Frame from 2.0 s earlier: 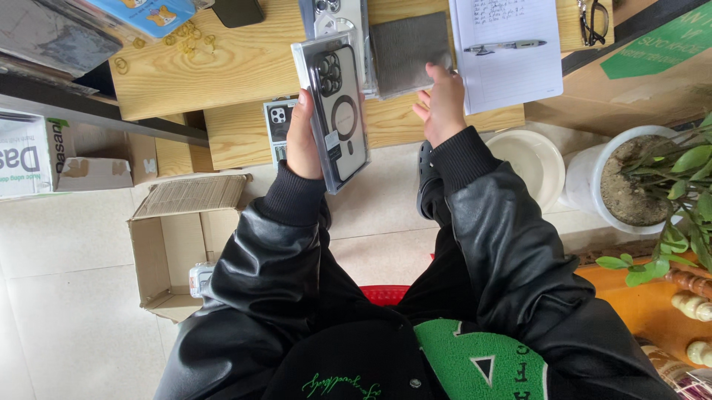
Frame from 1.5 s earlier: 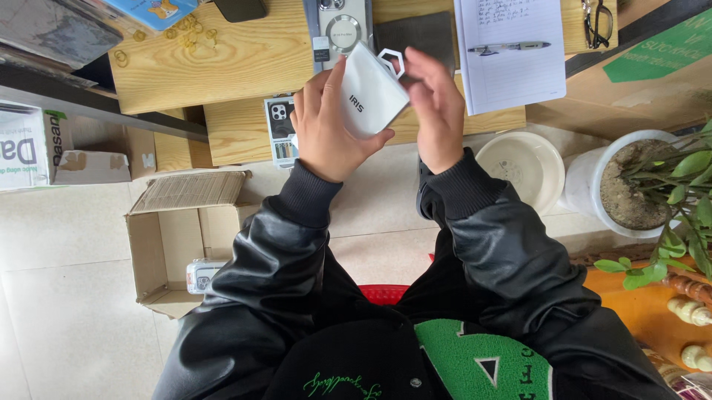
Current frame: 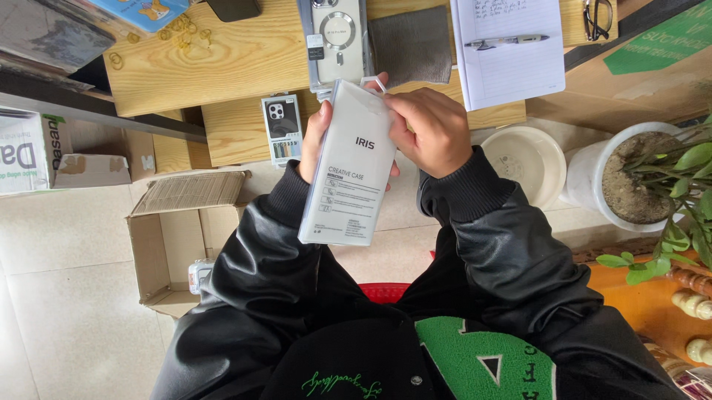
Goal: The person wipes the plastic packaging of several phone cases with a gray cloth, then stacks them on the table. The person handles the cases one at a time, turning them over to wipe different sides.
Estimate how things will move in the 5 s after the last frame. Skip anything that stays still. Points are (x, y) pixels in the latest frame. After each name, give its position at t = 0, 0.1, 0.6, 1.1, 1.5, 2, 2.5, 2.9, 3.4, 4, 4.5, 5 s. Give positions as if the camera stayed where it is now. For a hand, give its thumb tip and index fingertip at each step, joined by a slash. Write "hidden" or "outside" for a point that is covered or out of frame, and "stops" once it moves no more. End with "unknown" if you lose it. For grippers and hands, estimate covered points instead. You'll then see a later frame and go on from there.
packaged phone case with black ring: (348, 164) (349, 165) (380, 154) (378, 134) (379, 129) (381, 126) (341, 127) (355, 131) (360, 132) (363, 132) (377, 126) (369, 118)
white plastic hang tab: (377, 87) (378, 88) (388, 99) (382, 93) (385, 98) (388, 107) (393, 117) (395, 118) (419, 131) (389, 114) (386, 109) (375, 110)
left hand: (319, 108)/(380, 82) (324, 113)/(388, 80) (392, 169)/(382, 86) (398, 167)/(371, 84) (405, 169)/(373, 81) (409, 172)/(378, 88) (341, 140)/(311, 64) (362, 145)/(336, 67) (368, 147)/(343, 70) (374, 149)/(350, 70) (408, 180)/(375, 83) (405, 156)/(358, 74)
right hand: (395, 108)/(381, 101) (410, 101)/(399, 96) (413, 89)/(406, 101) (394, 117)/(387, 83) (397, 123)/(388, 82) (401, 131)/(393, 90) (404, 148)/(402, 88) (401, 149)/(406, 97) (453, 144)/(411, 105) (398, 136)/(384, 108) (401, 138)/(413, 67) (394, 131)/(397, 81)

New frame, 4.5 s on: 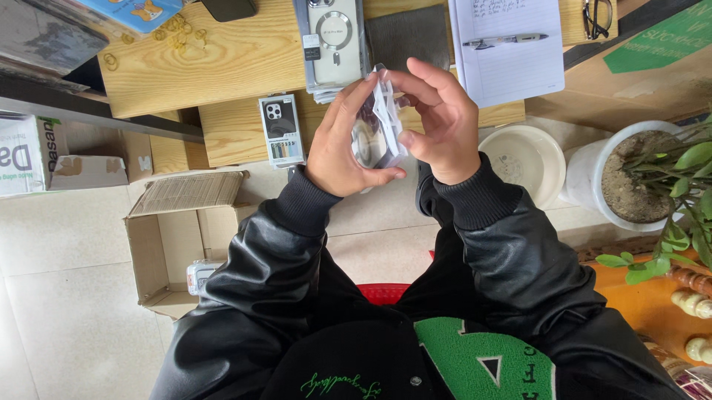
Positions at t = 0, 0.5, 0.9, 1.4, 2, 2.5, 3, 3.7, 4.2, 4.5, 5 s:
packaged phone case with black ring: (375, 128) (367, 119) (362, 112) (372, 136) (379, 113) (369, 128) (372, 131) (362, 172) (370, 182) (365, 178) (353, 181)
white plastic hang tab: (384, 111) (373, 112) (370, 101) (377, 118) (381, 118) (373, 114) (380, 86) (356, 101) (377, 109) (375, 97) (370, 103)
left hand: (407, 182)/(373, 84) (404, 158)/(355, 75) (403, 133)/(345, 72) (376, 136)/(367, 115) (364, 121)/(367, 116) (356, 113)/(356, 112) (367, 130)/(348, 82) (352, 131)/(353, 94) (372, 155)/(389, 102) (379, 158)/(386, 99) (360, 161)/(380, 102)
right hand: (399, 140)/(411, 68) (392, 133)/(395, 82) (384, 134)/(393, 80) (399, 109)/(405, 86) (398, 111)/(402, 92) (392, 118)/(397, 89) (394, 108)/(404, 83) (384, 139)/(375, 106) (394, 107)/(393, 113) (390, 107)/(390, 114) (372, 129)/(374, 135)

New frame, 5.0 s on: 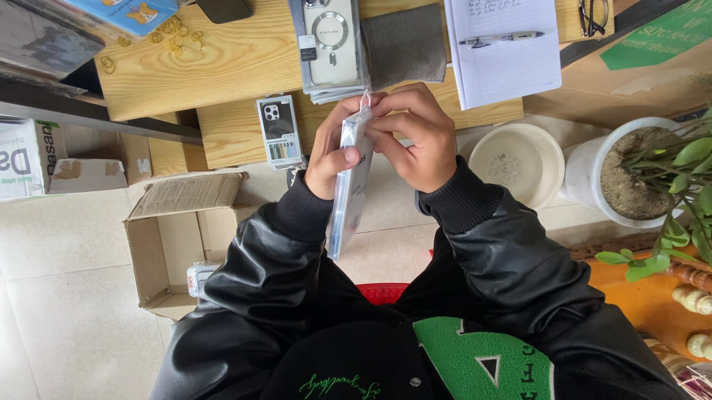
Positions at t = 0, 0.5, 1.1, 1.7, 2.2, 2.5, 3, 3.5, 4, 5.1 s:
left hand: (356, 161)/(375, 101) (352, 148)/(369, 90) (359, 148)/(358, 79) (351, 146)/(352, 74) (353, 144)/(357, 77) (366, 152)/(360, 78) (371, 152)/(363, 82) (353, 139)/(358, 76) (345, 137)/(366, 80) (361, 148)/(365, 81)
right hand: (367, 129)/(369, 135) (372, 121)/(367, 122) (378, 125)/(378, 118) (375, 129)/(381, 133) (379, 130)/(377, 137) (375, 132)/(391, 144) (380, 133)/(403, 152) (370, 133)/(395, 143) (383, 130)/(387, 137) (383, 126)/(401, 144)

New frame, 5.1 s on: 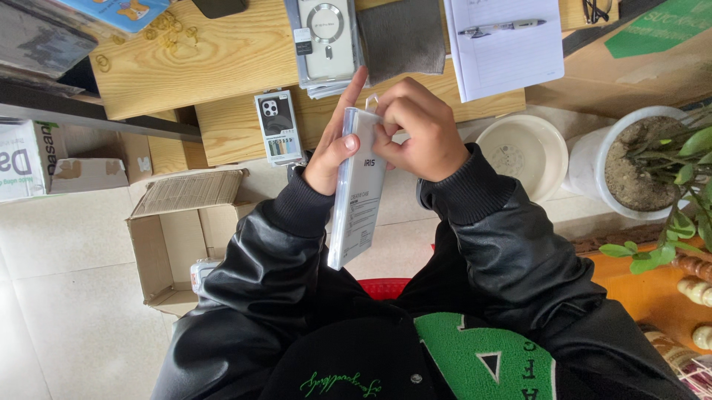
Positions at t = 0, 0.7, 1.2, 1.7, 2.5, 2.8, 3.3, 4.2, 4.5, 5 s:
packaged phone case with black ring: (356, 187) (350, 186) (348, 186) (349, 188) (347, 172) (344, 160) (305, 118) (328, 42) (324, 36) (319, 45)
stack of packaged phone cases: (326, 37) (326, 37) (326, 37) (326, 37) (326, 37) (326, 37) (326, 37) (326, 37) (316, 52) (312, 68)
white plastic hang tab: (372, 102) (376, 104) (373, 102) (375, 110) (359, 87) (342, 73) (256, 49) hidden hidden hidden
left hand: (357, 144)/(362, 75) (353, 148)/(369, 78) (347, 147)/(364, 74) (360, 150)/(367, 81) (327, 135)/(353, 66) (317, 115)/(344, 63) (281, 84)/(256, 49) (354, 98)/(318, 44) (346, 76)/(288, 32) (308, 84)/(312, 76)
right hand: (380, 121)/(399, 139) (379, 130)/(400, 138) (375, 128)/(389, 137) (382, 134)/(402, 145) (389, 112)/(390, 114) (345, 144)/(348, 104) (327, 178)/(324, 134) (345, 86)/(365, 37) (353, 61)/(363, 38) (351, 81)/(353, 84)

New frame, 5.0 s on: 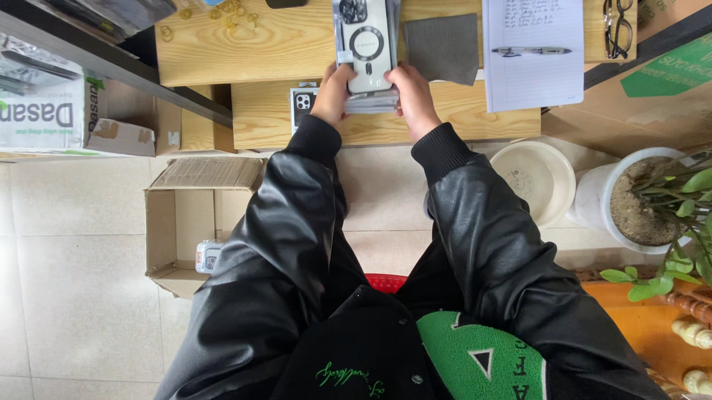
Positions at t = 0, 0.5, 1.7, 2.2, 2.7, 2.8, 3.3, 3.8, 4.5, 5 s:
stack of packaged phone cases: (366, 56) (352, 56) (354, 37) (323, 245) (309, 304) (307, 304) (324, 297) (335, 289) (328, 266) (292, 243)
left hand: (351, 77)/(354, 72) (346, 111)/(326, 48) (369, 81)/(336, 45) (309, 208)/(359, 184) (299, 250)/(336, 243) (302, 252)/(339, 246) (314, 238)/(349, 240) (324, 233)/(355, 243) (345, 240)/(334, 196) (317, 272)/(250, 202)
right hand: (391, 79)/(390, 83) (376, 111)/(392, 37) (361, 87)/(397, 30) (372, 252)/(381, 193) (367, 289)/(374, 241) (362, 292)/(371, 246) (375, 279)/(346, 266) (369, 279)/(376, 257) (352, 284)/(374, 220) (315, 257)/(339, 176)

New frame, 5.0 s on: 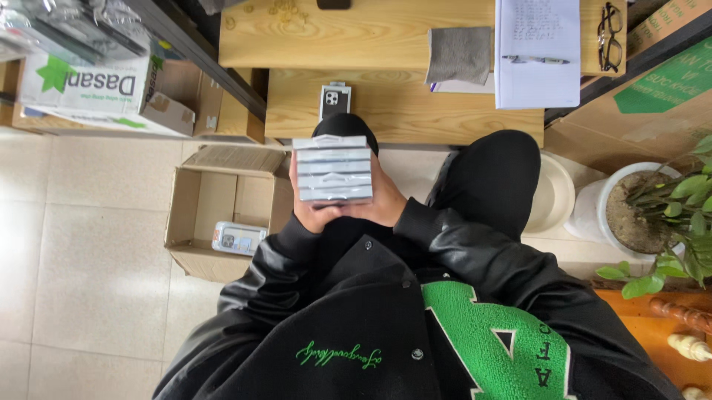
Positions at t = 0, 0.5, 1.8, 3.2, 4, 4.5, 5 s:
stack of packaged phone cases: (333, 172) (397, 161) (446, 153) (420, 156) (421, 143) (416, 154) (391, 168)
yellow rubber band: hidden hidden (396, 155) (373, 146) (371, 155) (378, 170) (348, 131)
left hand: (342, 222)/(291, 155) (336, 162)/(330, 133) (397, 165)/(388, 145) (366, 143)/(366, 142) (374, 155)/(377, 148) (380, 159)/(395, 147) (356, 158)/(354, 111)
right hand: (339, 214)/(369, 142) (393, 194)/(407, 149) (475, 174)/(440, 143) (455, 165)/(427, 162) (450, 153)/(411, 136) (451, 146)/(417, 160) (397, 196)/(401, 152)

